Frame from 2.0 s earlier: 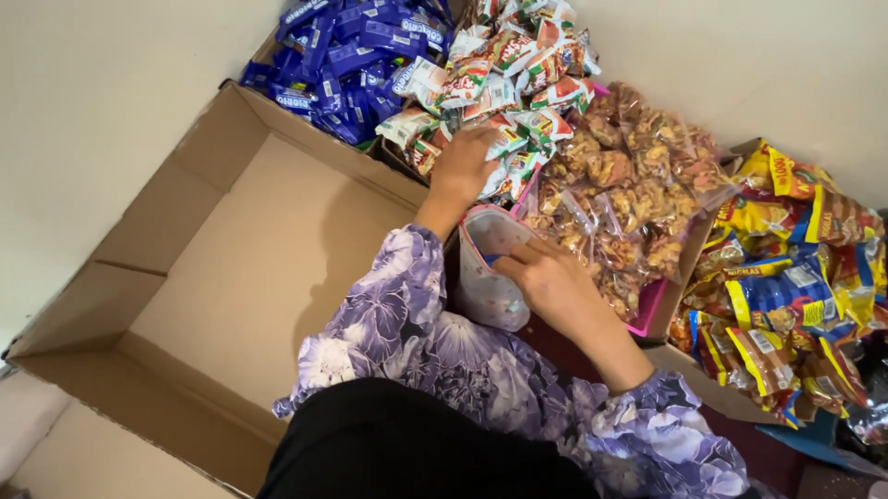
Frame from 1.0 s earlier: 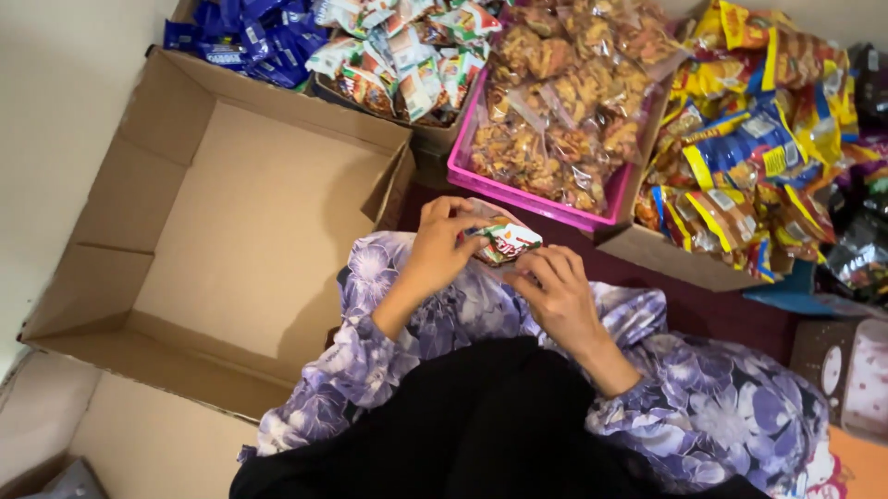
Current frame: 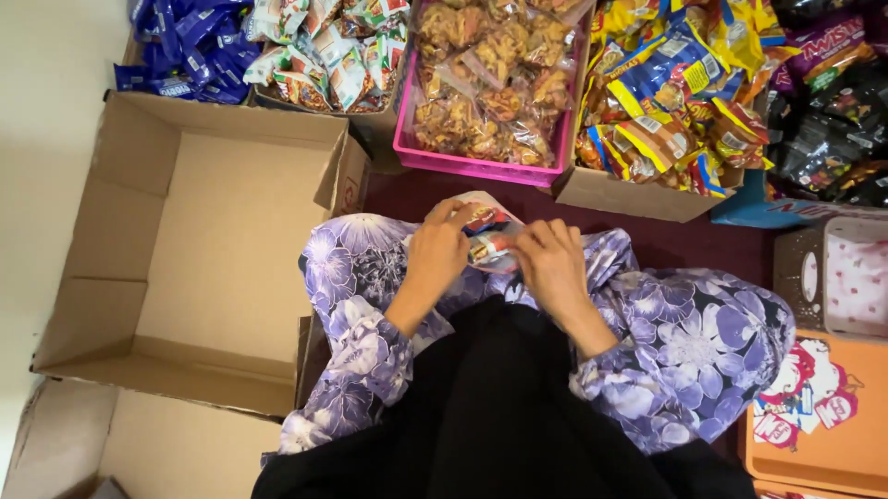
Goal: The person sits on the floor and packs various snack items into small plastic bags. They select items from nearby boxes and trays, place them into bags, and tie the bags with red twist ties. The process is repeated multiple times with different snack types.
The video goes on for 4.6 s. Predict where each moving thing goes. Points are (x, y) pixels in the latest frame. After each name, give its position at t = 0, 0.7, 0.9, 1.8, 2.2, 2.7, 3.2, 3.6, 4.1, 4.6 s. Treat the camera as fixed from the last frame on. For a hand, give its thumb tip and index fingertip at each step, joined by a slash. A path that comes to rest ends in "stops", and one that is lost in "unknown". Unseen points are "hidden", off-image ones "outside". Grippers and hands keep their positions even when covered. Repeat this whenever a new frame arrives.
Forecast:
translucent pouch with red drawstring: (487, 233) (472, 227) (463, 223) (527, 233) (538, 225) (528, 222) (526, 224) (516, 226) (526, 222) (525, 230)
white, green and orange snack packet: (487, 233) (492, 225) (480, 224) (534, 234) (530, 232) (527, 220) (524, 222) (519, 216) (524, 217) hidden
left hand: (461, 237)/(478, 211) (466, 243)/(483, 203) (459, 245)/(474, 197) (516, 265)/(534, 207) (517, 261)/(533, 194) (501, 260)/(519, 197) (498, 257)/(517, 190) (495, 258)/(514, 190) (498, 258)/(516, 192) (499, 264)/(526, 203)
right hand: (510, 254)/(514, 250) (505, 230)/(510, 234) (488, 233)/(495, 228) (548, 235)/(560, 222) (536, 237)/(524, 225) (505, 250)/(499, 249) (522, 235)/(525, 222) (519, 232)/(514, 213) (522, 233)/(526, 227) (525, 225)/(523, 206)

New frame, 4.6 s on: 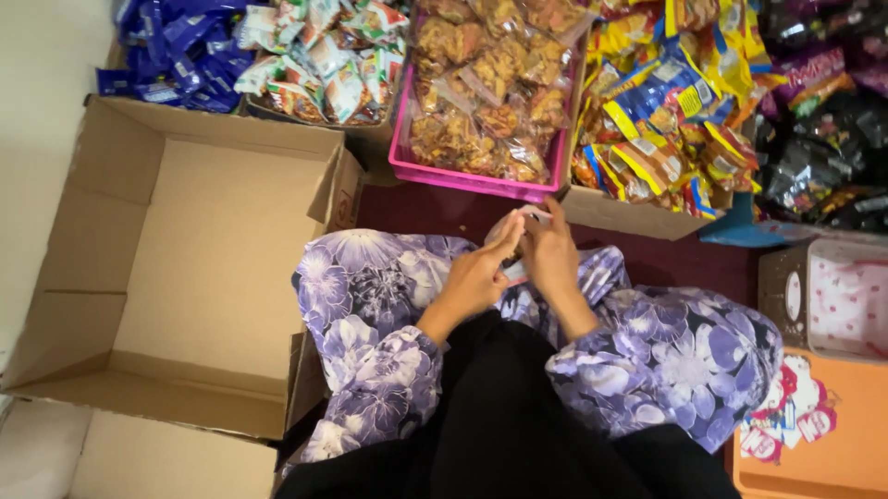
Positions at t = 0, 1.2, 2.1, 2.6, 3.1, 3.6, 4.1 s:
translucent pouch with red drawstring: (522, 243) (263, 151) (264, 144) (478, 213) (546, 246) (548, 250) (560, 254)
white, green and orange snack packet: hidden (259, 139) (257, 145) (363, 186) (457, 222) (540, 255) (555, 256)
blue snack bar packet: hidden hidden (96, 49) (481, 193) (565, 250) (559, 269) (610, 260)
left hand: (497, 277)/(525, 218) (199, 83)/(195, 70) (139, 108)/(126, 64) (470, 233)/(482, 208) (558, 283)/(569, 238) (521, 255)/(532, 245) (531, 265)/(551, 234)
right hand: (521, 237)/(519, 218) (272, 129)/(280, 116) (280, 130)/(285, 126) (507, 204)/(507, 194) (560, 252)/(569, 243) (556, 272)/(565, 273) (609, 263)/(619, 258)

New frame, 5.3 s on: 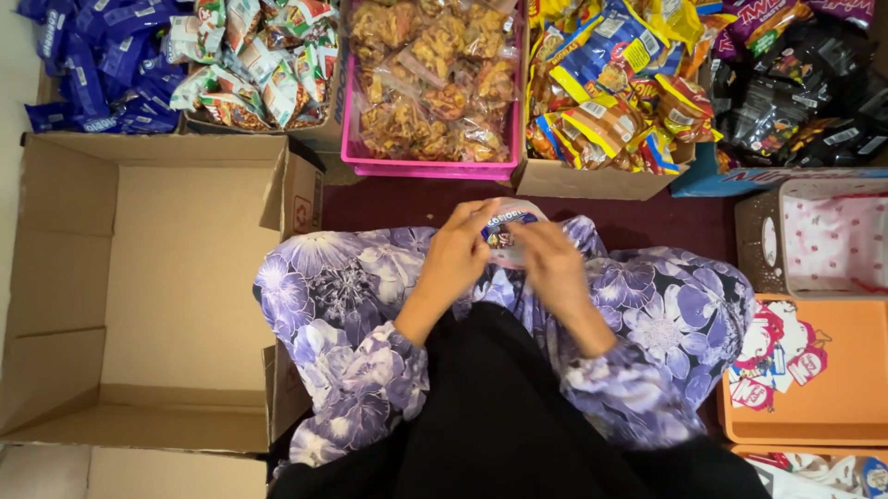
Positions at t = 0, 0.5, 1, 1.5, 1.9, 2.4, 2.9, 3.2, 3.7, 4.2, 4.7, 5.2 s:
translucent pouch with red drawstring: (509, 231) (499, 227) (504, 230) (495, 229) (493, 223) (528, 239) (554, 254) (556, 256) (571, 258) (547, 250) (509, 244) (493, 247)
pink and white paper tag: hidden hidden hidden hidden hidden hidden hidden hidden (775, 341) (765, 335) (605, 306) (540, 289)
left hand: (478, 242)/(499, 200) (453, 232)/(458, 220) (446, 230)/(445, 227) (391, 222)/(388, 229) (403, 218)/(401, 226) (584, 289)/(590, 281) (568, 296)/(572, 304) (570, 291)/(571, 296) (586, 288)/(590, 298) (561, 289)/(564, 296) (542, 286)/(547, 280) (534, 287)/(532, 297)
right hand: (521, 244)/(508, 227) (541, 242)/(546, 231) (581, 233)/(583, 229) (628, 223)/(630, 223) (619, 229)/(619, 229) (607, 262)/(603, 253) (773, 326)/(778, 322) (754, 373)/(759, 368) (751, 364)/(757, 362) (813, 351)/(817, 344) (615, 301)/(613, 284) (544, 286)/(536, 273)

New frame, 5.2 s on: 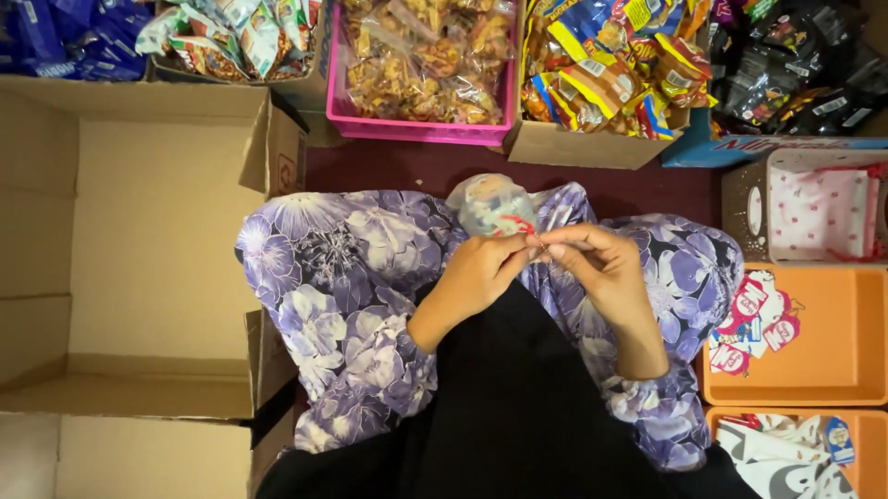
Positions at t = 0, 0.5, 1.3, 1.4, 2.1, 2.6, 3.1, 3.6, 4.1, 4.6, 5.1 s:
translucent pouch with red drawstring: (494, 208) (492, 206) (495, 193) (493, 198) (500, 206) (499, 205) (494, 203) (493, 203) (492, 192) (489, 199) (536, 255)
pink and white paper tag: (541, 251) (535, 244) (524, 216) (518, 222) (507, 219) (506, 224) (505, 228) (504, 232) (502, 216) (498, 227) (542, 281)
left hand: (535, 249)/(532, 260) (524, 255)/(523, 255) (517, 217)/(539, 189) (521, 219)/(542, 185) (513, 216)/(518, 180) (510, 230)/(506, 199) (488, 231)/(488, 208) (389, 215)/(411, 195) (425, 202)/(445, 186) (503, 195)/(502, 150) (550, 244)/(545, 237)
right hand: (545, 248)/(538, 235) (534, 245)/(527, 222) (571, 225)/(558, 217) (559, 232)/(543, 220) (531, 229)/(527, 223) (517, 245)/(514, 255) (528, 228)/(513, 222) (600, 184)/(593, 175) (610, 167)/(601, 155) (508, 200)/(497, 201) (521, 173)/(507, 177)

